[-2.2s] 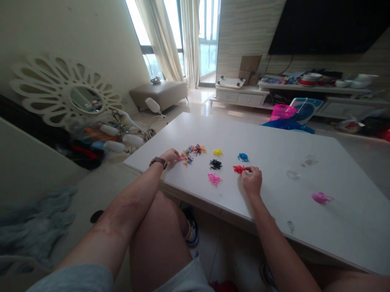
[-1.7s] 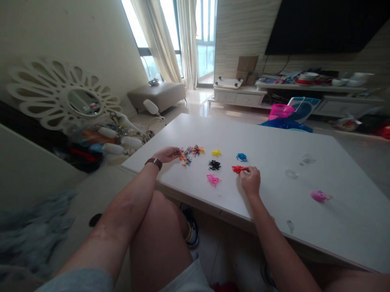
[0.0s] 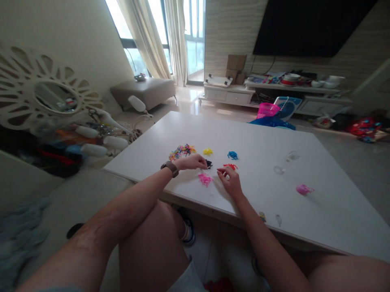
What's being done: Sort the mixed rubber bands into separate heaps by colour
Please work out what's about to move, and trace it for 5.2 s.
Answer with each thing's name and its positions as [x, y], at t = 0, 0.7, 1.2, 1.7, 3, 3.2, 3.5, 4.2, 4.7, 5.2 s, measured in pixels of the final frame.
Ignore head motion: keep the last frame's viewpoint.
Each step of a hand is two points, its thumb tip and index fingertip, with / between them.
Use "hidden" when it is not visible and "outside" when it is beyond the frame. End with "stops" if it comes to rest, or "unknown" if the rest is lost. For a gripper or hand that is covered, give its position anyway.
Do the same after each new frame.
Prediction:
red rubber band: hidden hidden hidden hidden hidden [216, 169] [215, 172] [233, 167] hidden hidden
left hand: [209, 169]/[205, 170] [215, 174]/[214, 173] [215, 173]/[213, 174] [211, 170]/[208, 171] [217, 170]/[219, 168] [218, 173]/[220, 172] [218, 175]/[219, 173] [216, 165]/[210, 167] [217, 167]/[211, 169] [225, 168]/[218, 171]
right hand: [219, 172]/[217, 172] [219, 171]/[219, 174] [220, 171]/[220, 173] [226, 167]/[226, 171] [219, 172]/[217, 171] [217, 172]/[216, 170] [216, 174]/[216, 174] [235, 167]/[233, 167] [230, 169]/[228, 169] [220, 172]/[220, 173]

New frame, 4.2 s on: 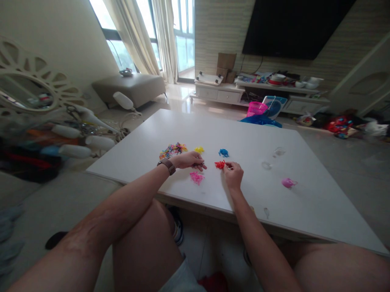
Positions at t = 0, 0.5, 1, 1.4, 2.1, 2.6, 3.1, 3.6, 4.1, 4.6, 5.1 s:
left hand: [208, 163]/[201, 165] [208, 165]/[202, 167] [216, 166]/[209, 169] [212, 167]/[209, 168] [200, 156]/[201, 158] [211, 167]/[214, 161] [214, 167]/[215, 162] [210, 169]/[210, 167] [212, 166]/[213, 165] [211, 165]/[212, 165] [208, 165]/[209, 166]
right hand: [226, 164]/[224, 165] [221, 166]/[219, 167] [212, 170]/[211, 171] [214, 168]/[212, 170] [216, 168]/[215, 171] [208, 172]/[209, 171] [211, 170]/[208, 170] [216, 167]/[215, 170] stops

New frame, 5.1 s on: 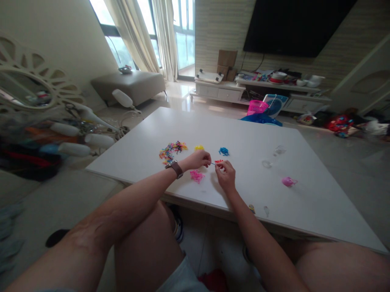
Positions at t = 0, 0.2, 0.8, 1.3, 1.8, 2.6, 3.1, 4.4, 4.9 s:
blue rubber band: [213, 164] [214, 159] [229, 154] hidden hidden hidden hidden hidden hidden
left hand: [208, 163]/[210, 165] [204, 158]/[205, 160] [194, 146]/[194, 148] [167, 152]/[166, 152] [161, 159]/[164, 157] [166, 156]/[164, 157] [164, 160]/[164, 158] [195, 161]/[194, 164] [194, 165]/[193, 168]
right hand: [217, 166]/[216, 168] [225, 163]/[223, 166] [230, 155]/[228, 156] [230, 154]/[230, 155] [233, 155]/[232, 155] [233, 156]/[232, 156] [232, 156]/[232, 156] [198, 162]/[198, 160] [194, 164]/[194, 164]

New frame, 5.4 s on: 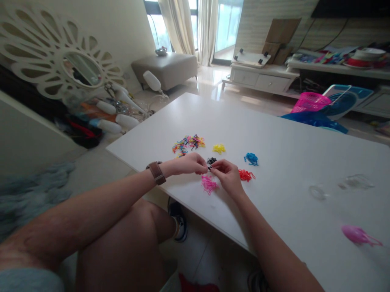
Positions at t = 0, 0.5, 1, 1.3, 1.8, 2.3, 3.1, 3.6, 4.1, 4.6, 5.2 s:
left hand: [205, 173]/[205, 176] [205, 173]/[203, 175] [206, 171]/[202, 173] [206, 171]/[203, 173] [209, 169]/[208, 169] [207, 160]/[206, 161] [210, 164]/[211, 163] [212, 166]/[209, 163] [216, 166]/[212, 164] [216, 163]/[212, 163] [214, 163]/[216, 159]
right hand: [210, 170]/[211, 169] [210, 173]/[211, 170] [212, 172]/[211, 171] [211, 172]/[210, 173] [214, 169]/[213, 172] [225, 162]/[225, 166] [220, 166]/[219, 168] [218, 165]/[216, 168] [214, 167]/[213, 170] [216, 167]/[215, 167] [218, 165]/[216, 166]

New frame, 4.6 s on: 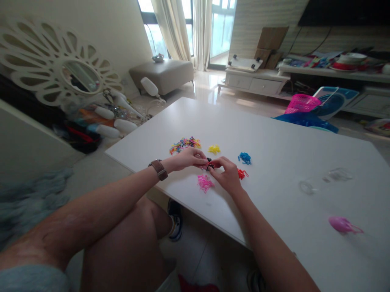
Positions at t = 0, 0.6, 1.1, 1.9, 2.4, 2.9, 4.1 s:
red rubber band: hidden [210, 160] [213, 161] [243, 162] [243, 171] hidden hidden
left hand: [211, 163]/[207, 163] [209, 163]/[211, 159] [207, 160]/[207, 162] [211, 166]/[207, 165] [210, 168]/[209, 168] [213, 168]/[210, 167] [215, 169]/[213, 168]
right hand: [211, 167]/[210, 166] [213, 164]/[211, 166] [218, 161]/[217, 164] [242, 162]/[243, 164] [247, 170]/[248, 174] [243, 160]/[245, 167] [219, 168]/[218, 172]

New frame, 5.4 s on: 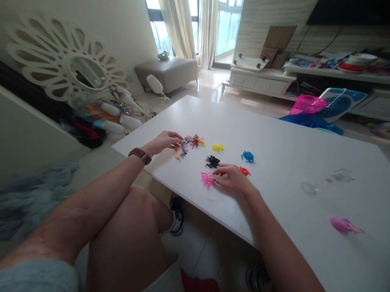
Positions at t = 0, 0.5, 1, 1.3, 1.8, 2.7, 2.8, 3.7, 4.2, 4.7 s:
small bunch of mixed rubber bands: hidden hidden hidden hidden hidden [187, 148] [188, 149] [209, 154] [220, 163] [218, 164]
left hand: [184, 143]/[182, 142] [181, 156]/[182, 154] [183, 154]/[181, 154] [185, 155]/[184, 153] [184, 159]/[185, 157] [187, 149]/[187, 150] [187, 151]/[188, 152] [210, 155]/[210, 154] [224, 164]/[225, 162] [216, 163]/[218, 162]
right hand: [215, 178]/[213, 179] [215, 175]/[215, 176] [215, 175]/[214, 177] [216, 175]/[215, 177] [216, 176]/[215, 178] [215, 175]/[215, 178] [215, 176]/[215, 178] [218, 165]/[217, 167] [219, 163]/[220, 166] [224, 159]/[225, 163]

